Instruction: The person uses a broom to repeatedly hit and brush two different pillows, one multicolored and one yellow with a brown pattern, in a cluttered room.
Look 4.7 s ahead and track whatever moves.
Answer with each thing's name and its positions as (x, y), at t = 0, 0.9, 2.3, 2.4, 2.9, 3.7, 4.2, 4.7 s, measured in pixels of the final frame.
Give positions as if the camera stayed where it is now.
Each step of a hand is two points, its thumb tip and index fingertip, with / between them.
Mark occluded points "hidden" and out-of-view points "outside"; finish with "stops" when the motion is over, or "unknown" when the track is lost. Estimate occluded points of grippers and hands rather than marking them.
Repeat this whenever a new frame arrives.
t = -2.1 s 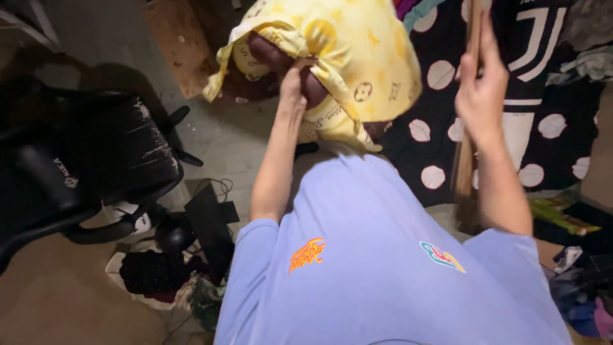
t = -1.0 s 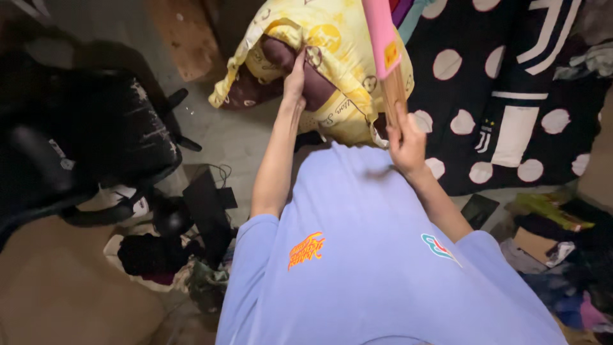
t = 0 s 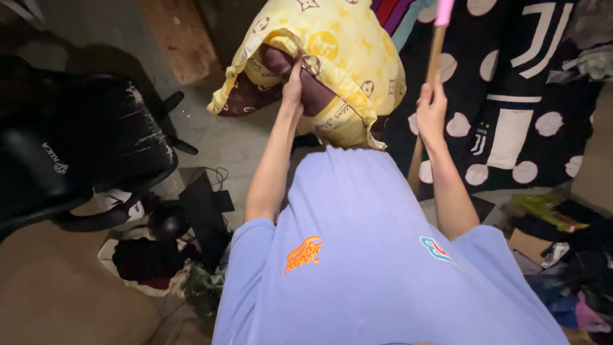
yellow pillow with brown pattern: (321, 62) (323, 62) (339, 77) (345, 78) (326, 63) (336, 67) stops
stick broom with pink handle: (431, 86) (397, 113) (404, 68) (414, 66) (400, 100) (402, 105) (425, 91) (422, 97)
left hand: (301, 61)/(305, 63) (300, 59)/(305, 63) (295, 89)/(298, 82) (304, 92)/(305, 83) (330, 77)/(324, 65) (323, 82)/(320, 75) (318, 86)/(315, 80) (320, 84)/(317, 79)
right hand: (423, 86)/(432, 68) (390, 133)/(395, 107) (397, 78)/(392, 70) (401, 70)/(404, 65) (392, 114)/(396, 98) (397, 115)/(403, 90) (423, 96)/(429, 77) (422, 103)/(422, 91)

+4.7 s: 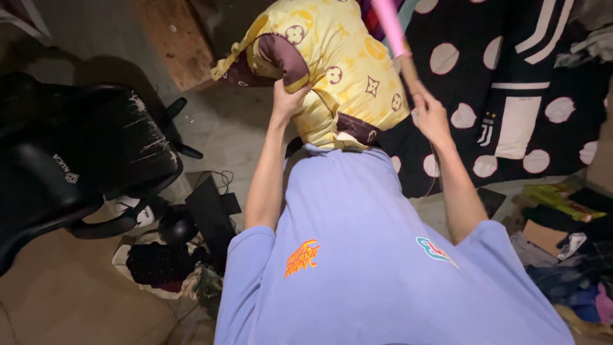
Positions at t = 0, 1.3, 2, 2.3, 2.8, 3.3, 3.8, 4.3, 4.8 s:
yellow pillow with brown pattern: (326, 69) (327, 68) (325, 70) (325, 69) (333, 64) (348, 76) (355, 81) (343, 76) (345, 75)
stick broom with pink handle: (416, 90) (384, 124) (390, 127) (414, 103) (436, 77) (429, 59) (438, 68) (395, 134) (402, 125)
left hand: (311, 83)/(308, 78) (307, 68)/(306, 66) (291, 62)/(296, 62) (292, 64)/(296, 65) (279, 45)/(276, 42) (291, 90)/(302, 89) (313, 104)/(316, 98) (328, 95)/(329, 83) (320, 93)/(319, 77)
right hand: (416, 96)/(416, 84) (376, 133)/(380, 108) (388, 139)/(393, 115) (411, 112)/(416, 96) (420, 65)/(425, 67) (407, 84)/(407, 59) (415, 76)/(440, 47) (388, 143)/(392, 115) (399, 137)/(403, 111)

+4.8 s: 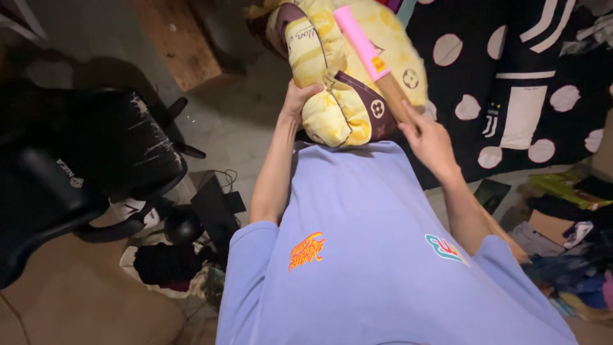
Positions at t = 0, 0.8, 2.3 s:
yellow pillow with brown pattern: (347, 69) (342, 71) (420, 47)
stick broom with pink handle: (406, 117) (434, 109) (466, 94)
left hand: (322, 88)/(321, 72) (314, 83)/(315, 71) (398, 19)/(397, 4)
right hand: (404, 128)/(407, 102) (427, 114)/(437, 96) (463, 91)/(477, 75)

